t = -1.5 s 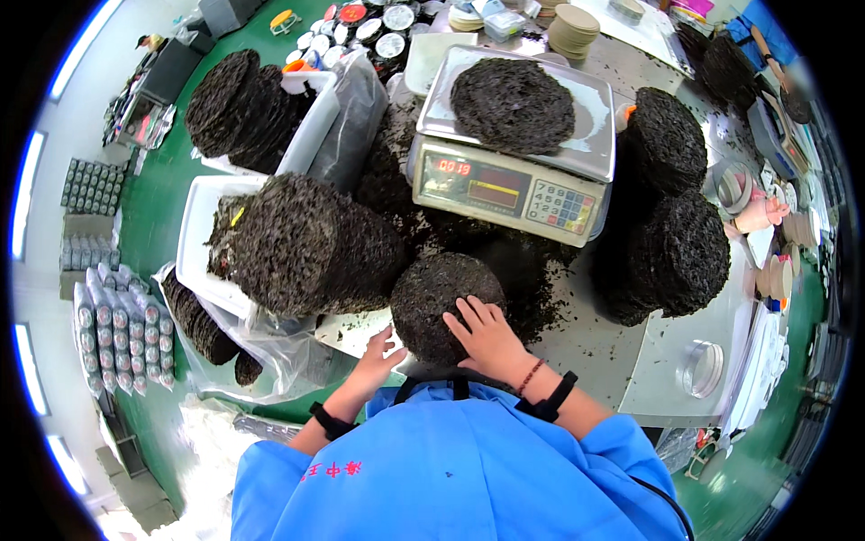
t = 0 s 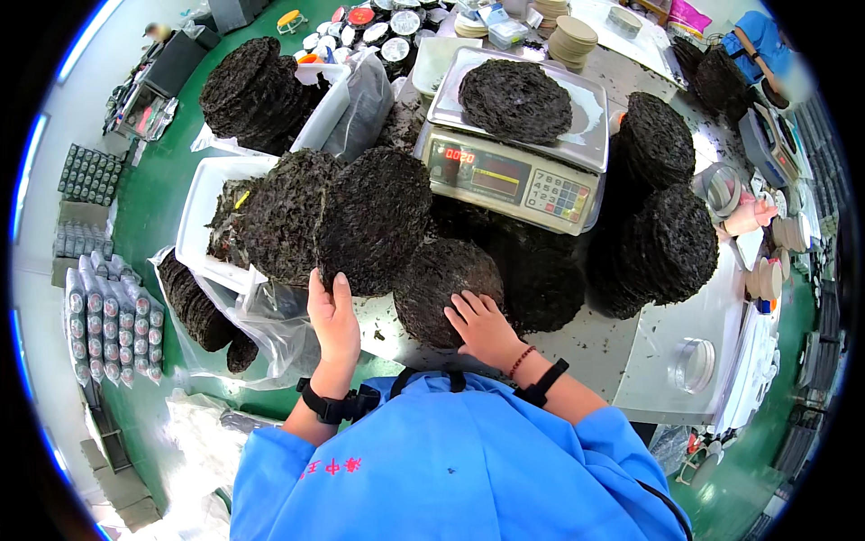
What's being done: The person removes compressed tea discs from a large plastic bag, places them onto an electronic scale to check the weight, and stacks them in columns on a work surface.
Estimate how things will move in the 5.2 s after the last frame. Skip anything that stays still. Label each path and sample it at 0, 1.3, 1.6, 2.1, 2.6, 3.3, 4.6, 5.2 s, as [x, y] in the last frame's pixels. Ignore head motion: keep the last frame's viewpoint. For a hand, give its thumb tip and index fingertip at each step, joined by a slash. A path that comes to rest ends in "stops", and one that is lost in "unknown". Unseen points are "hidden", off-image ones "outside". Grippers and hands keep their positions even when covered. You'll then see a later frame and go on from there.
dark round tea disc: [515, 100] [515, 100] [528, 127] [684, 237] [685, 240] [685, 240] [685, 240] hidden
dark round tea disc: [374, 220] [417, 197] [423, 105] [485, 102] [485, 102] [485, 102] [490, 104] [701, 225]
left hand: [338, 274]/[334, 261] [393, 246]/[404, 200] [429, 145]/[434, 101] [462, 258]/[479, 223] [410, 338]/[418, 308] [513, 348]/[520, 339] [461, 298]/[463, 276] [416, 320]/[382, 284]
right hand: [462, 348]/[452, 307] [482, 146]/[498, 114] [532, 167]/[511, 140] [673, 257]/[692, 228] [545, 294]/[567, 255] [528, 299]/[525, 265] [473, 154]/[469, 103] [692, 240]/[693, 202]

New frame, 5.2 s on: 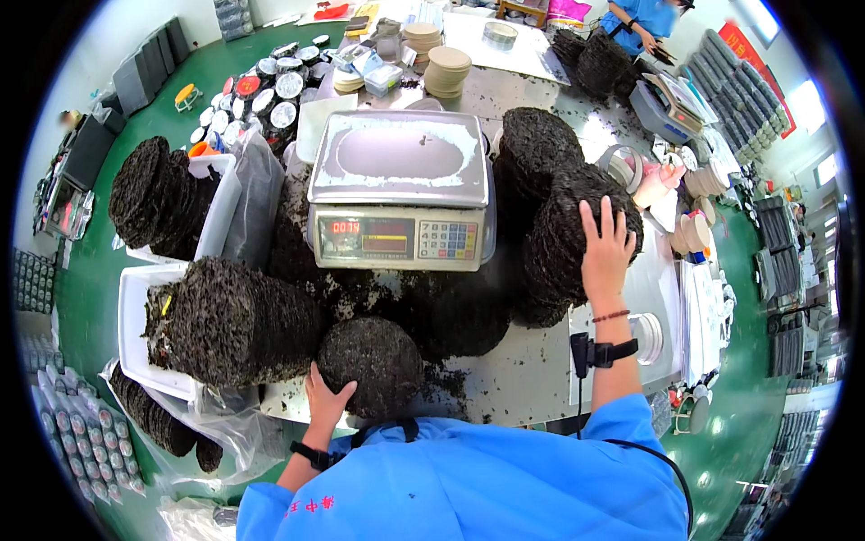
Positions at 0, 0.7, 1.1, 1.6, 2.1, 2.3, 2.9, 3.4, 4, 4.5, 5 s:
dark round tea disc: [369, 365] [368, 359] [438, 288] [452, 294] [459, 293] [457, 294] [377, 292] [425, 146] [420, 155] stops
dark round tea disc: [468, 318] [468, 318] [468, 318] [468, 318] [468, 318] [468, 318] [468, 318] [468, 318] [468, 318] [476, 304] [473, 293]
left hand: [351, 387]/[310, 362] [337, 363]/[317, 350] [374, 413]/[374, 375] [369, 409]/[374, 377] [369, 403]/[371, 386] [366, 400]/[374, 387] [307, 313]/[312, 300] [355, 327]/[356, 317] [402, 378]/[403, 361] [436, 339]/[439, 317] [454, 332]/[453, 297]
right hand: [589, 237]/[580, 201] [390, 402]/[371, 370] [463, 302]/[458, 289] [479, 304]/[475, 289] [482, 304]/[481, 288] [483, 305]/[481, 289] [452, 264]/[435, 257] [475, 151]/[490, 139] [470, 315]/[482, 282] [472, 331]/[481, 300] [466, 342]/[467, 324]

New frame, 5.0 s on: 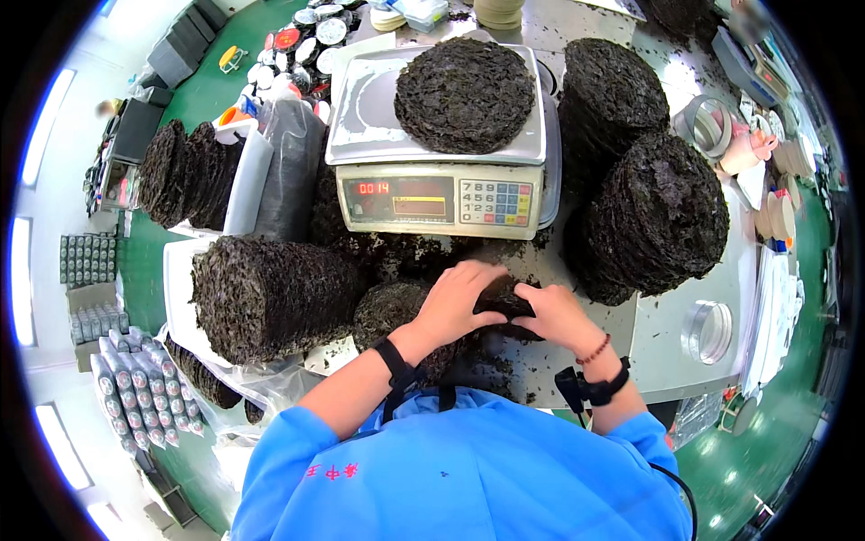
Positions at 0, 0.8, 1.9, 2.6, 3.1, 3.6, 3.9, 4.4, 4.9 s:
dark round tea disc: [464, 95] [464, 95] [456, 90] [589, 347] [560, 366] stops
dark round tea disc: [504, 303] [410, 219] [407, 330] [408, 335] [406, 331] [460, 271] [506, 268] [430, 322] [399, 327]
left hand: [500, 313]/[503, 272] [370, 258]/[376, 239] [388, 342]/[380, 315] [378, 346]/[378, 321] [358, 391]/[368, 391] [408, 390]/[408, 359] [409, 388]/[410, 361] [388, 350]/[362, 330] [383, 361]/[390, 337]
right hand: [517, 323]/[520, 302] [450, 249]/[454, 223] [464, 143]/[475, 77] [557, 388]/[578, 356] [416, 384]/[408, 349] [508, 291]/[504, 279] [565, 287]/[554, 271] [484, 306]/[475, 297] [412, 393]/[409, 336]

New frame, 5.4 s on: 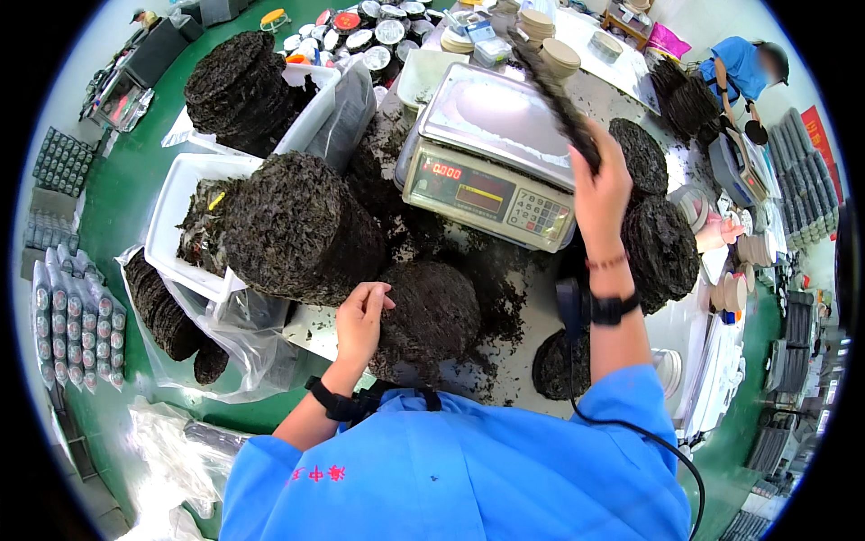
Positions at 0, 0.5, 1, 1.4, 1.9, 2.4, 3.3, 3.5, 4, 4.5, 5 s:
dark round tea disc: [554, 97] [508, 116] [505, 121] [501, 117] [520, 299] [571, 365] [562, 357] stops
dark round tea disc: [281, 225] [281, 225] [281, 225] [281, 225] [281, 225] [281, 225] [295, 201] [445, 88] [440, 109] [518, 110] [518, 110]
dark round tea disc: hidden hidden hidden hidden hidden hidden hidden hidden [283, 222] [282, 217] [328, 140]
left hand: [379, 288]/[387, 289] [404, 278]/[404, 271] [404, 306]/[407, 299] [397, 322]/[400, 316] [301, 294]/[301, 275] [248, 254]/[222, 251] [276, 250]/[245, 218] [256, 248]/[246, 220] [250, 244]/[229, 216] [284, 265]/[235, 240] [267, 255]/[233, 229]
right hand: [568, 148]/[582, 126] [443, 305]/[421, 275] [550, 113]/[553, 102] [516, 120]/[525, 99] [524, 348]/[511, 328] [533, 390]/[556, 375] [340, 211]/[340, 186] [522, 95]/[511, 82] [501, 99]/[516, 70] [327, 284]/[312, 224] [381, 156]/[386, 142]

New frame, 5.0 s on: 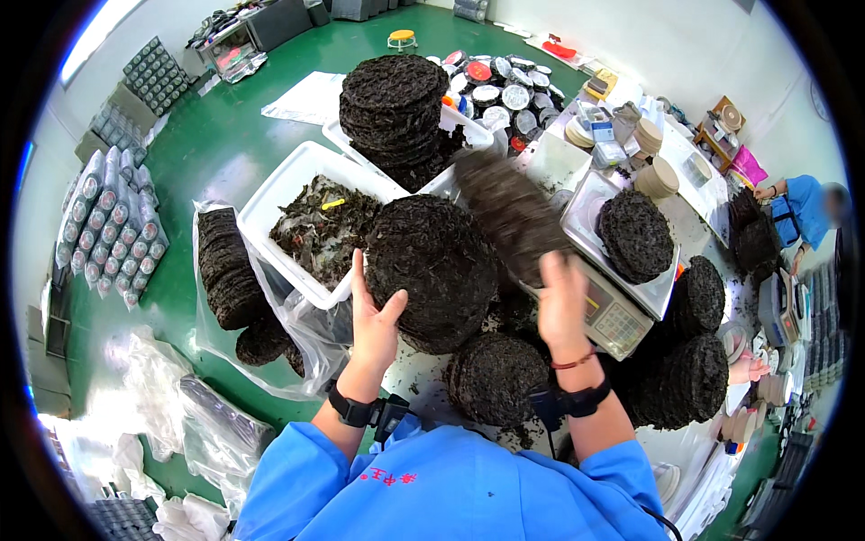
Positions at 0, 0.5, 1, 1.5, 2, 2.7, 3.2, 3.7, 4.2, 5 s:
dark round tea disc: [634, 235] [634, 235] [634, 235] [638, 238] [606, 446] [625, 449] stops
dark round tea disc: [511, 220] [593, 238] [522, 272] [550, 195] [614, 237] [609, 236] [611, 239] [616, 234] [616, 234] hidden
dark round tea disc: hidden hidden hidden [448, 269] [448, 269] [448, 269] [448, 269] [448, 269] [436, 270] [619, 223]
left hand: [405, 292]/[370, 250] [425, 300]/[455, 279] [462, 319]/[468, 320] [498, 190]/[489, 161] [578, 214]/[564, 184] [593, 193]/[593, 190] [587, 200]/[586, 199] [394, 106]/[387, 105] [354, 260]/[359, 251] [390, 279]/[410, 259]
right hand: [549, 253]/[544, 236] [644, 273]/[643, 260] [565, 280]/[553, 269] [612, 278]/[640, 245] [584, 476]/[593, 455] [603, 353]/[616, 332] [595, 279]/[612, 258] [544, 302]/[552, 269] [438, 333]/[436, 295] [651, 270]/[657, 257]

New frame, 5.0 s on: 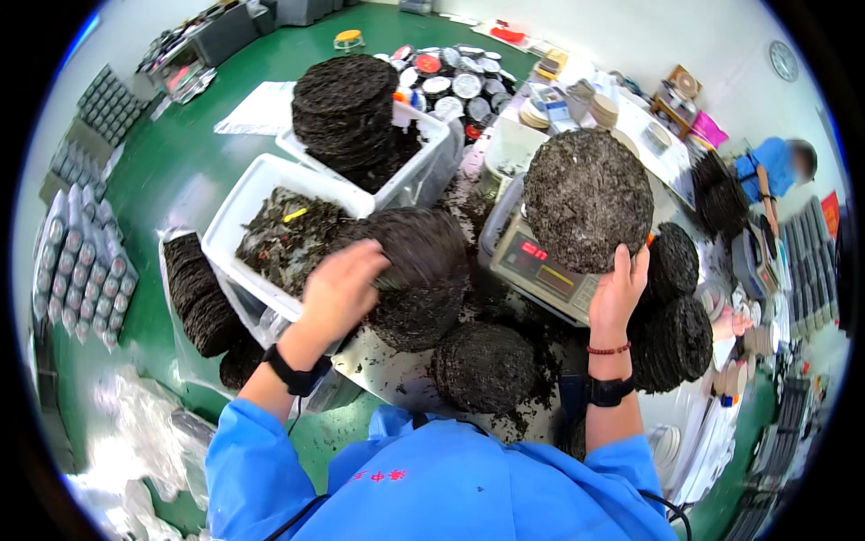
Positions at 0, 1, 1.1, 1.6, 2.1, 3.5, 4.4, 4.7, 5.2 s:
dark round tea disc: hidden [581, 270] [582, 327] [600, 429] stops
dark round tea disc: [587, 200] [562, 142] [574, 192] [576, 205] stops
tall stack of dark tea discs: [409, 287] [409, 287] [409, 287] [409, 287] [409, 287] [409, 287] [409, 287] [410, 273] [448, 273]
short stack of dark tea discs: [484, 367] [484, 367] [484, 367] [484, 367] [484, 367] [484, 367] [484, 367] [452, 384] [399, 384]
left hand: [363, 283]/[381, 260] [552, 168]/[558, 144] [567, 226]/[589, 199] [491, 260]/[502, 232] [436, 400]/[423, 381] [443, 413]/[448, 408] [480, 440]/[499, 412] [472, 436]/[490, 413] [429, 438]/[430, 409]
right hand: [624, 243]/[628, 229] [586, 309]/[579, 284] [585, 371]/[580, 348] [557, 427]/[581, 412] [499, 376]/[523, 354] [497, 377]/[518, 360] [521, 316]/[533, 291] [393, 331]/[370, 288] [473, 320]/[435, 304]

